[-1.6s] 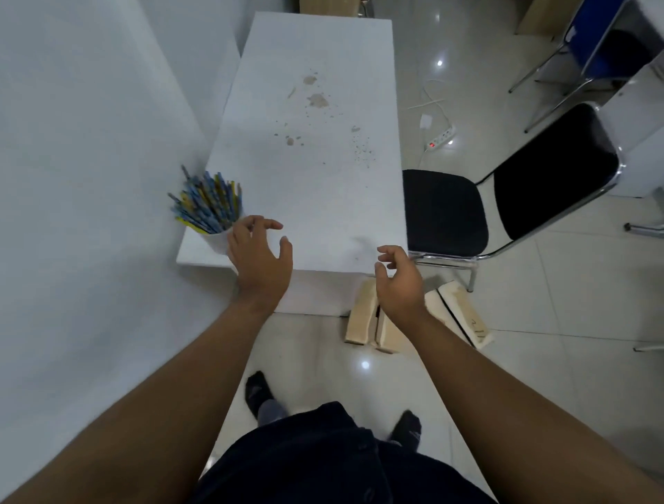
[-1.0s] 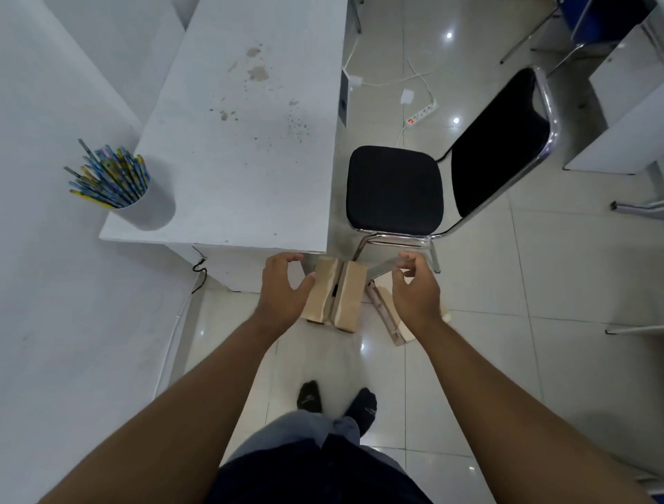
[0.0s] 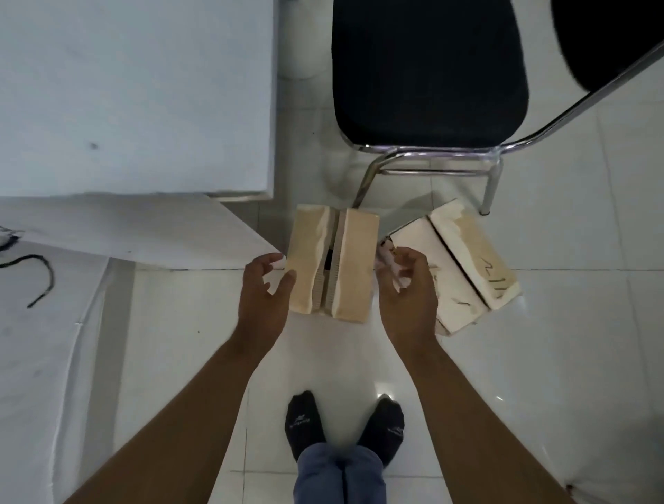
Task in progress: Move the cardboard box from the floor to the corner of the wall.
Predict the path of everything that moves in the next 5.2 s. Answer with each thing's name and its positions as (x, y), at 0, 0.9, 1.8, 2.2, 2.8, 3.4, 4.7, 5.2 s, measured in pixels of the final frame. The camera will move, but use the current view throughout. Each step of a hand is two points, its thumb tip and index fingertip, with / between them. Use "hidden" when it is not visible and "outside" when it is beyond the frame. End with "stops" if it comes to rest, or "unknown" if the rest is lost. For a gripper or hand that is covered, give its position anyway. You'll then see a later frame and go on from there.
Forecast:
brown cardboard box with corrugated seam: (331, 263) (335, 264) (346, 333) outside hidden hidden outside outside
left hand: (291, 272)/(281, 257) (320, 271)/(299, 269) (300, 375)/(261, 356) outside unknown
right hand: (381, 265)/(397, 252) (346, 272)/(375, 261) (386, 364)/(445, 327) outside unknown

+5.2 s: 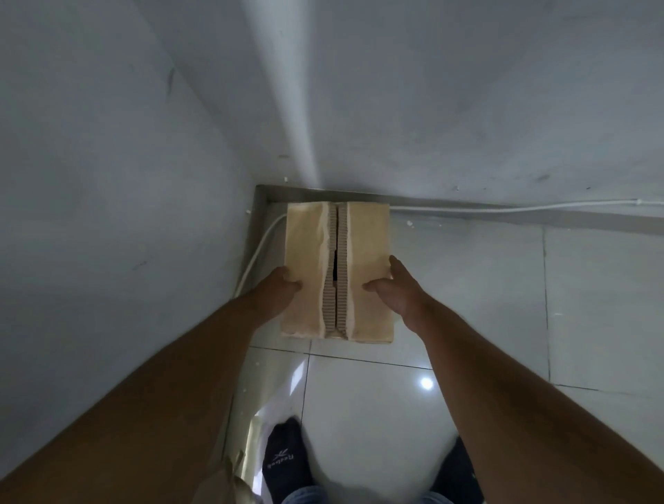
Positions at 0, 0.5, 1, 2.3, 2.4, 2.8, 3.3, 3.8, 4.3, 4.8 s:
left hand: (300, 283)/(289, 272) (305, 255)/(289, 225) unknown
right hand: (365, 287)/(383, 260) (382, 258)/(423, 241) unknown

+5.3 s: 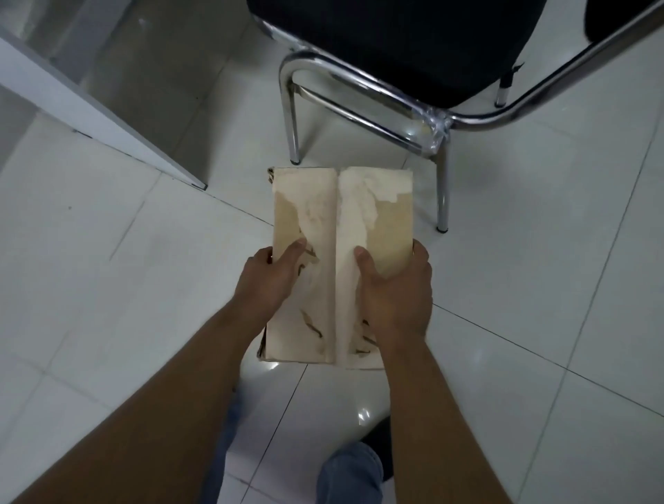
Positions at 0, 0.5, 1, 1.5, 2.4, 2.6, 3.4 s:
pale torn cardboard box with marker scribbles: (338, 266) (190, 211) hidden hidden hidden hidden hidden

